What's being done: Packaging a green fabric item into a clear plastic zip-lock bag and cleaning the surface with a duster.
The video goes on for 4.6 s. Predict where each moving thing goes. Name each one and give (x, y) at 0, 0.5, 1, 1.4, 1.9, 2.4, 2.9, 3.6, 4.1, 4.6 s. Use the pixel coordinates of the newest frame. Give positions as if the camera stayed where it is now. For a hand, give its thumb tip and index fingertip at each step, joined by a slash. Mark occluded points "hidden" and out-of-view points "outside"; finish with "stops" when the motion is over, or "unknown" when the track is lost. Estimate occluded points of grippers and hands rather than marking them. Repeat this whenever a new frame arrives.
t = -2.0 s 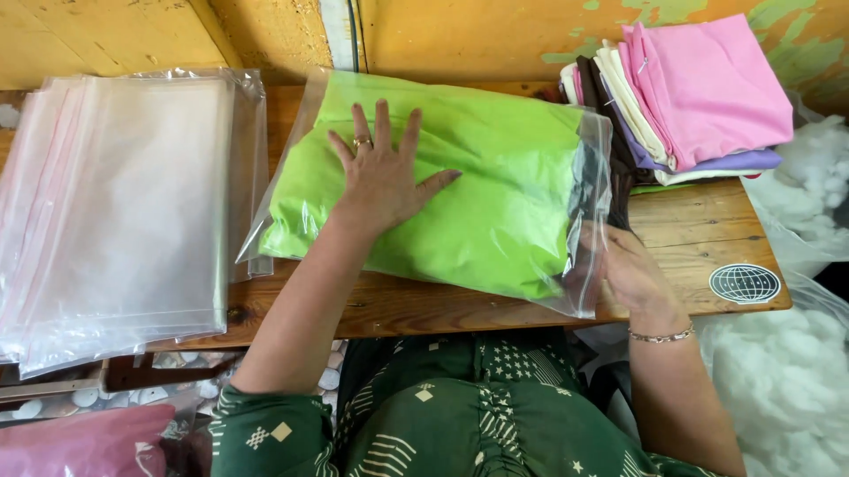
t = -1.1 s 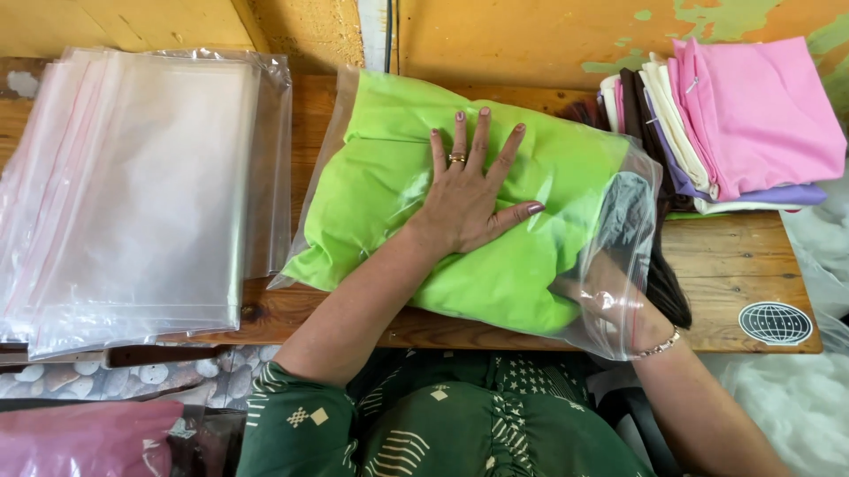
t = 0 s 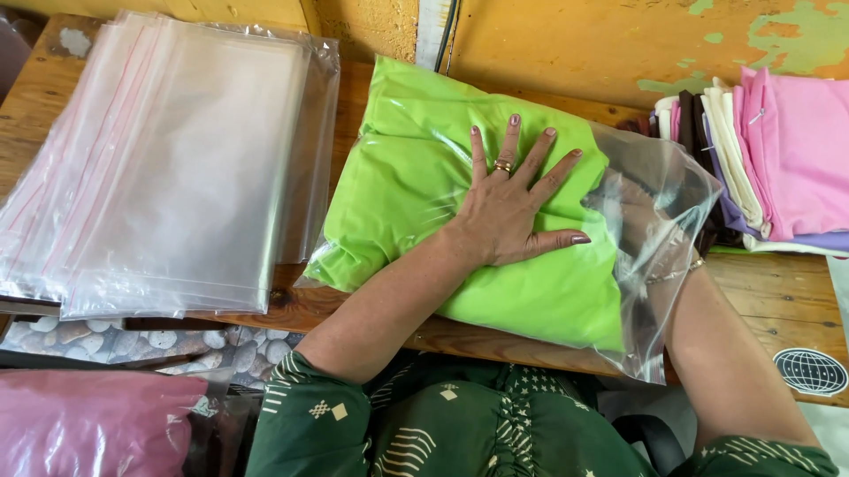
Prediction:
left hand: (590, 238)/(583, 150) (576, 232)/(565, 155) (574, 214)/(566, 155) (620, 257)/(611, 166) (617, 306)/(619, 217) (603, 273)/(615, 212) (609, 284)/(617, 218) (601, 267)/(601, 219) (607, 282)/(597, 219) (608, 291)/(592, 221)
right hand: (583, 193)/(588, 149) (585, 178)/(590, 141) (615, 329)/(609, 309) (613, 355)/(593, 310) (615, 318)/(604, 296) (583, 279)/(569, 271) (615, 281)/(590, 247) (616, 300)/(597, 296) (589, 326)/(574, 324) (627, 363)/(617, 356)

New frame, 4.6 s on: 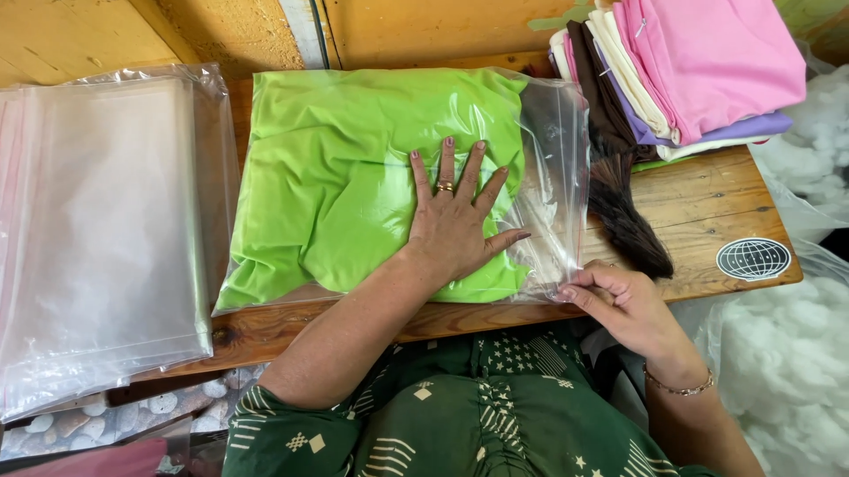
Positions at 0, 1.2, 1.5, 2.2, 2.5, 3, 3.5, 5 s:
lime green fabric cushion: (378, 186) (376, 200) (376, 204) (391, 205) stops
clear plastic zip-lock bag: (409, 188) (402, 197) stops
left hand: (529, 235)/(503, 171) (519, 234)/(472, 186) (531, 249)/(494, 185) (474, 159)/(442, 97) (464, 158)/(438, 99) (439, 126)/(421, 89) (438, 130)/(421, 91) (442, 124)/(420, 75)
right hand: (568, 299)/(559, 295) (581, 228)/(601, 200) (557, 255)/(562, 217) (572, 217)/(598, 157) (440, 152)/(471, 97) (445, 153)/(467, 109) (450, 155)/(463, 112) (453, 149)/(464, 110)

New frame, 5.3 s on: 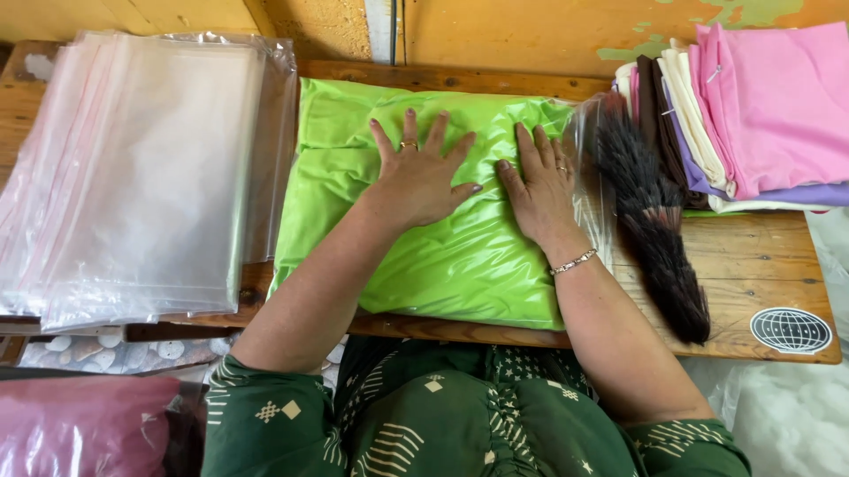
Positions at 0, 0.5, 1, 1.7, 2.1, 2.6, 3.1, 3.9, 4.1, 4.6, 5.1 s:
lime green fabric cushion: (427, 205) (429, 202) (434, 205) (435, 207) (420, 215) (418, 215) (421, 215) (417, 216) stops
left hand: (475, 182)/(462, 134) (437, 169)/(412, 127) (428, 160)/(405, 120) (419, 168)/(394, 127) (399, 197)/(379, 145) (592, 140)/(580, 84) (566, 156)/(557, 117) (577, 174)/(565, 121) (579, 170)/(564, 117) (528, 164)/(515, 117) (609, 96)/(580, 119)
right hand: (501, 164)/(518, 125) (497, 166)/(526, 125) (502, 166)/(528, 121) (557, 156)/(584, 149) (559, 155)/(578, 145) (591, 140)/(610, 144) (598, 148)/(589, 154) (580, 137)/(607, 122) (583, 143)/(585, 137) (583, 149)/(584, 129) (593, 152)/(592, 133)

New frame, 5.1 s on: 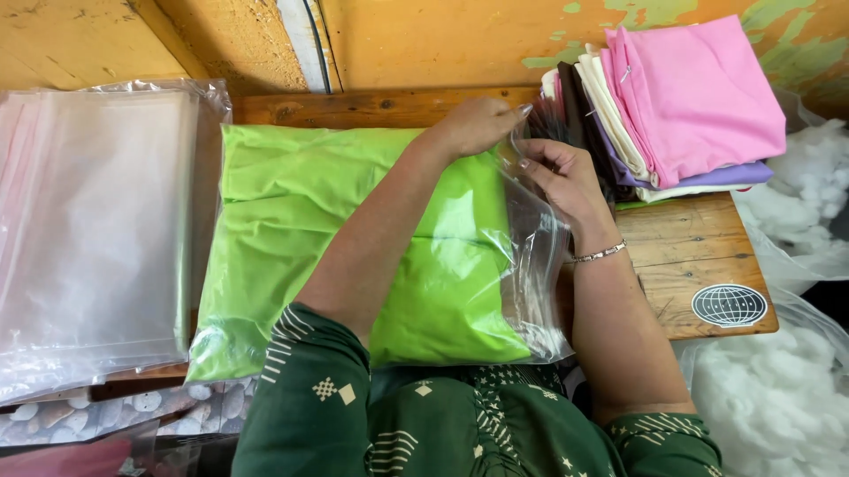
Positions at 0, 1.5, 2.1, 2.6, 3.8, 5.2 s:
left hand: (525, 109)/(505, 132) (507, 138)/(508, 135) (510, 138)/(512, 135) (507, 128)/(505, 124) (508, 139)/(506, 131) (507, 140)/(506, 135)
right hand: (520, 162)/(516, 144) (495, 148)/(499, 146) (509, 144)/(512, 139) (505, 150)/(508, 147) (492, 150)/(500, 156) (504, 141)/(507, 145)

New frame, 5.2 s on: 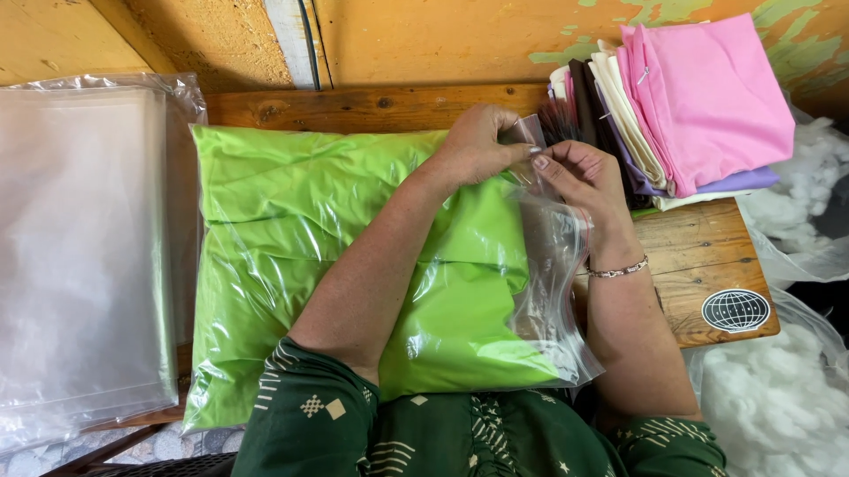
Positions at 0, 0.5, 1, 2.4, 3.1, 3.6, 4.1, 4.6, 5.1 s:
lime green fabric cushion: (361, 265) (358, 268) (358, 270) (380, 269) (382, 265) (379, 263) (387, 259) stops
clear plastic zip-lock bag: (387, 264) (384, 263) (382, 266) (397, 265) (401, 261) (400, 260) (409, 252) stops
left hand: (527, 152)/(525, 146) (499, 115)/(488, 115) (511, 110)/(491, 112) (512, 129)/(503, 130) (495, 132)/(498, 130) (503, 130)/(500, 125) (505, 84)/(485, 92) (516, 77)/(483, 85) (535, 87)/(509, 88)
right hand: (530, 157)/(531, 160) (531, 220)/(562, 245) (612, 364)/(599, 341) (610, 353)/(608, 342) (607, 325)/(605, 311) (556, 188)/(562, 184) (542, 181)/(549, 182) (556, 192)/(575, 178) (564, 199)/(558, 181)

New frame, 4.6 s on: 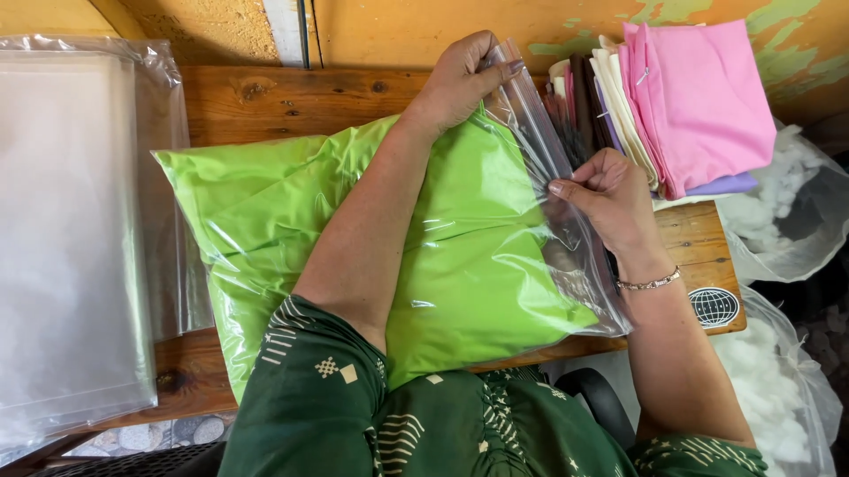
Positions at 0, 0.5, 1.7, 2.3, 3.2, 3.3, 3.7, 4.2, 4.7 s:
left hand: (521, 68)/(487, 74) (541, 79)/(516, 79) (540, 77)/(515, 79) (537, 88)/(528, 87) (540, 112)/(536, 88) (541, 114)/(538, 91) stops
right hand: (553, 188)/(573, 175) (562, 195)/(557, 177) (538, 123)/(544, 120) (536, 118)/(543, 119) (555, 154)/(555, 156) (554, 155)/(554, 159) (553, 152)/(551, 161) (547, 155)/(548, 156) (546, 159)/(550, 154)

